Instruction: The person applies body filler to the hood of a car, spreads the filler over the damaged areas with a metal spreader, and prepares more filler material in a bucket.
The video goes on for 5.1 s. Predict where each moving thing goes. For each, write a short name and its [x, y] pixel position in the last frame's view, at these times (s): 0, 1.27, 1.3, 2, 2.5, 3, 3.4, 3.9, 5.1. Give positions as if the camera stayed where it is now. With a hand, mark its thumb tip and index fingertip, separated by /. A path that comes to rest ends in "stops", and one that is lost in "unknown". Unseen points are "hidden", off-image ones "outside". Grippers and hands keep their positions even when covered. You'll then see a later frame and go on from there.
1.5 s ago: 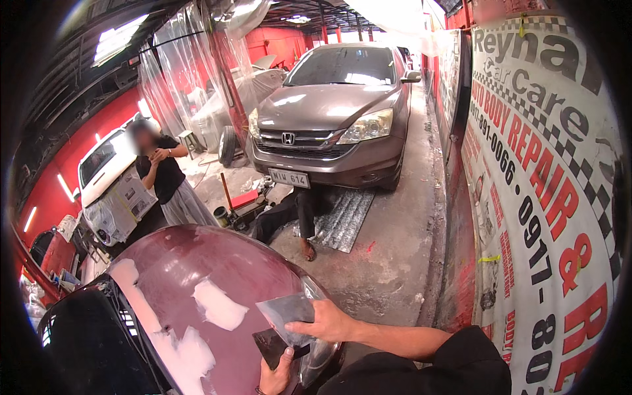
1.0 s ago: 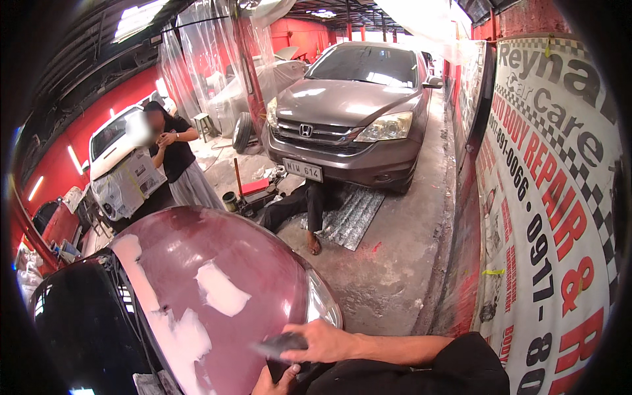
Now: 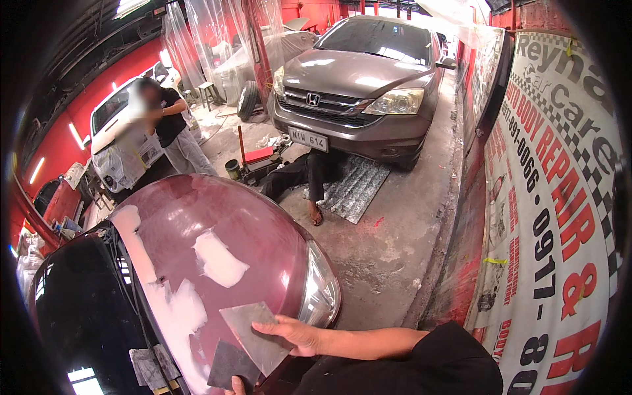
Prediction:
larger metal spreader: [255, 336] [261, 349] [262, 348] [304, 268] [358, 229] [317, 215] [306, 212] [315, 182] [308, 128]
smaller metal spreader: [232, 366] [278, 371] [279, 370] [368, 247] [375, 204] [333, 185] [309, 187] [308, 159] [303, 126]
left hand: [235, 376]/[234, 366] [263, 360]/[269, 347] [262, 358]/[268, 345] [320, 272]/[310, 261] [366, 233]/[352, 215] [328, 220]/[312, 205] [317, 203]/[316, 204] [326, 170]/[314, 174] [314, 126]/[302, 127]
right hand: [256, 326]/[246, 328] [271, 352]/[269, 352] [273, 352]/[271, 353] [367, 241]/[363, 233] [367, 204]/[364, 198] [328, 187]/[330, 177] [308, 194]/[305, 176] [311, 163]/[302, 157] [303, 124]/[296, 126]

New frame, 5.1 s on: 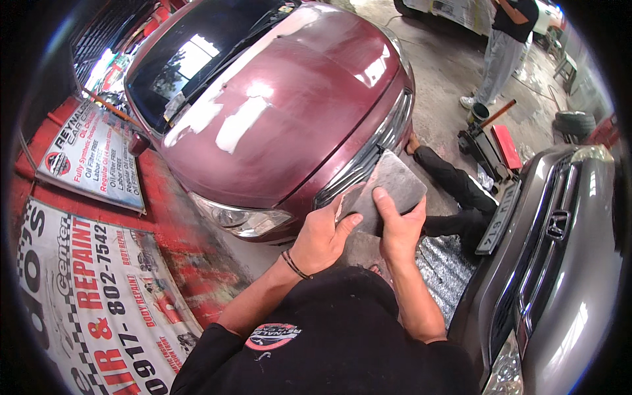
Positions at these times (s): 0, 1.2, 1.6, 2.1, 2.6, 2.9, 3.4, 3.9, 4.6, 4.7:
larger metal spreader: [350, 202] [369, 223] [372, 217] [381, 185] [365, 133] [395, 117] [404, 74] [401, 50] [429, 43] [431, 40]
smaller metal spreader: [389, 193] [398, 224] [396, 225] [398, 163] [393, 124] [430, 119] [437, 83] [430, 53] [454, 45] [454, 44]
left hand: [355, 218]/[357, 189] [366, 251]/[366, 219] [368, 232]/[379, 226] [376, 186]/[380, 185] [363, 132]/[373, 129] [396, 119]/[400, 116] [407, 77]/[405, 74] [406, 52]/[404, 51] [432, 44]/[428, 43] [435, 42]/[431, 40]
right hand: [382, 191]/[401, 178] [388, 227]/[401, 215] [388, 220]/[402, 213] [397, 152]/[400, 151] [396, 112]/[394, 117] [431, 111]/[427, 114] [439, 79]/[438, 82] [431, 49]/[429, 53] [452, 40]/[452, 46] [453, 38]/[454, 45]

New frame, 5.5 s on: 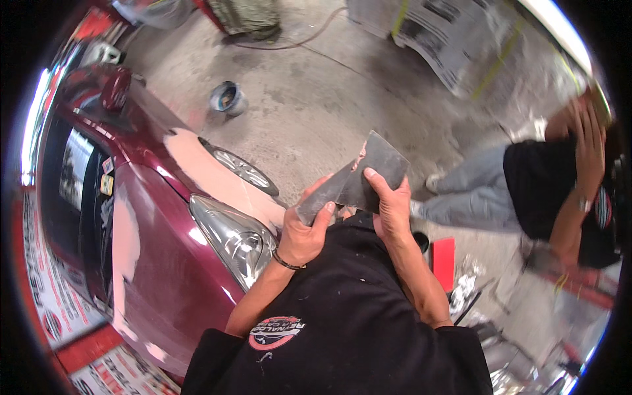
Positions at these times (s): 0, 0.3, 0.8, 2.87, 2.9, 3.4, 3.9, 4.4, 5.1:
larger metal spreader: [324, 196] [324, 124] [285, 35] hidden hidden hidden hidden [322, 81] [319, 71]
smaller metal spreader: [374, 172] [356, 93] [303, 27] [95, 62] [91, 77] [105, 178] [112, 206] [108, 216] [108, 222]
left hand: [329, 205]/[328, 177] [341, 132]/[330, 101] [301, 39]/[267, 17] [393, 78]/[398, 79] [394, 76]/[399, 77] [339, 72]/[348, 71] [333, 79]/[347, 76] [316, 84]/[325, 78] [316, 75]/[323, 68]
right hand: [368, 170]/[376, 159] [344, 101]/[347, 89] [295, 34]/[296, 29] [103, 59]/[96, 65] [101, 72]/[95, 78] [106, 177]/[104, 187] [111, 198]/[112, 205] [109, 208]/[112, 209] [109, 215]/[109, 214]

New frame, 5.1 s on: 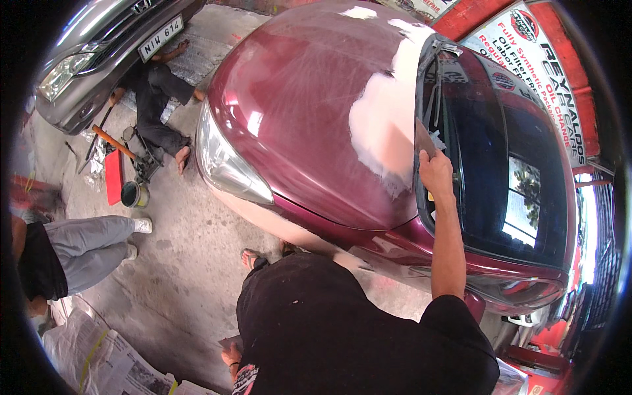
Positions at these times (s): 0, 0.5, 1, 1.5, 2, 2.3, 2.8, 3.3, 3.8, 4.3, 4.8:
larger metal spreader: [231, 345] [229, 345] [223, 346] [215, 334] [206, 316] [199, 302] [322, 331] outside outside outside outside
smaller metal spreader: [426, 141] [428, 137] [421, 132] [418, 103] [427, 78] [441, 123] [368, 341] outside outside outside outside
left hand: [232, 340]/[230, 348] [230, 339]/[227, 347] [226, 342]/[221, 349] [230, 337]/[222, 341] [222, 337]/[211, 338] [195, 304]/[187, 298] [313, 331]/[317, 320] outside outside outside outside
right hand: [424, 150]/[429, 152] [422, 144]/[425, 148] [419, 141]/[425, 145] [418, 111]/[421, 114] [422, 84]/[425, 91] [435, 125]/[430, 122] [362, 349]/[366, 343] outside outside outside outside

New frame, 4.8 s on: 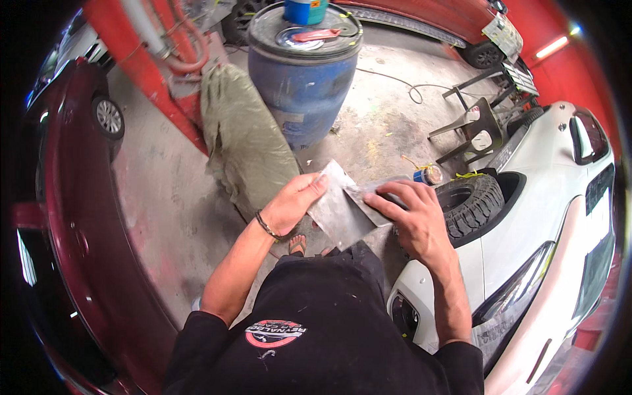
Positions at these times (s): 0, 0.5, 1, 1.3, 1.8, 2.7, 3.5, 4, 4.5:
larger metal spreader: [338, 207] [384, 129] [404, 71] [380, 81] [381, 85] [383, 91] outside outside outside
smaller metal spreader: [377, 201] [410, 93] [420, 62] [424, 45] [401, 10] [385, 80] outside outside outside
left hand: [331, 179]/[346, 188] [380, 131]/[377, 117] [401, 68]/[402, 69] [379, 86]/[376, 79] [342, 152]/[338, 149] [379, 84]/[376, 98] outside stops
right hand: [402, 210]/[373, 192] [428, 95]/[416, 91] [430, 74]/[418, 70] [430, 47]/[432, 43] [413, 18]/[408, 13] [385, 76]/[384, 76] outside outside outside

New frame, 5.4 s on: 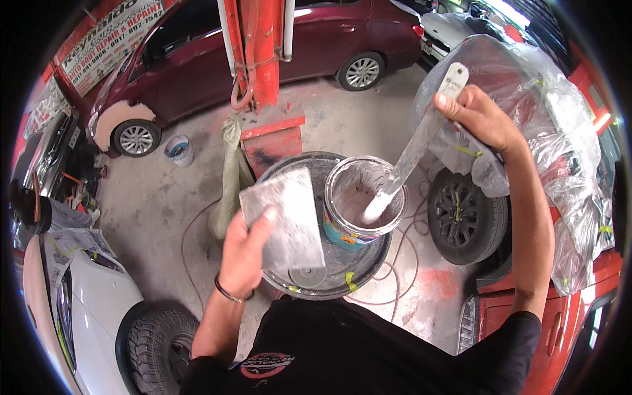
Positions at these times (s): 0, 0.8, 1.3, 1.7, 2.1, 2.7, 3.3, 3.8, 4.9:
larger metal spreader: [283, 220] [369, 149] [369, 131] [365, 137] [351, 134] [325, 144] [269, 204] [225, 261] [154, 371]
smaller metal spreader: hidden hidden [593, 219] [560, 276] [507, 330] [525, 289] [442, 287] [358, 332] [236, 339]
long metal mixing stick: [416, 144] [530, 75] [480, 175] [457, 201] [467, 211] [472, 202] [390, 157] [390, 157] hidden
left hand: [275, 214]/[283, 197] [364, 116]/[373, 118] [354, 119]/[370, 118] [347, 128]/[362, 125] [331, 127]/[349, 123] [305, 136]/[319, 137] [239, 197]/[258, 183] [188, 254]/[204, 236] [144, 377]/[146, 370]

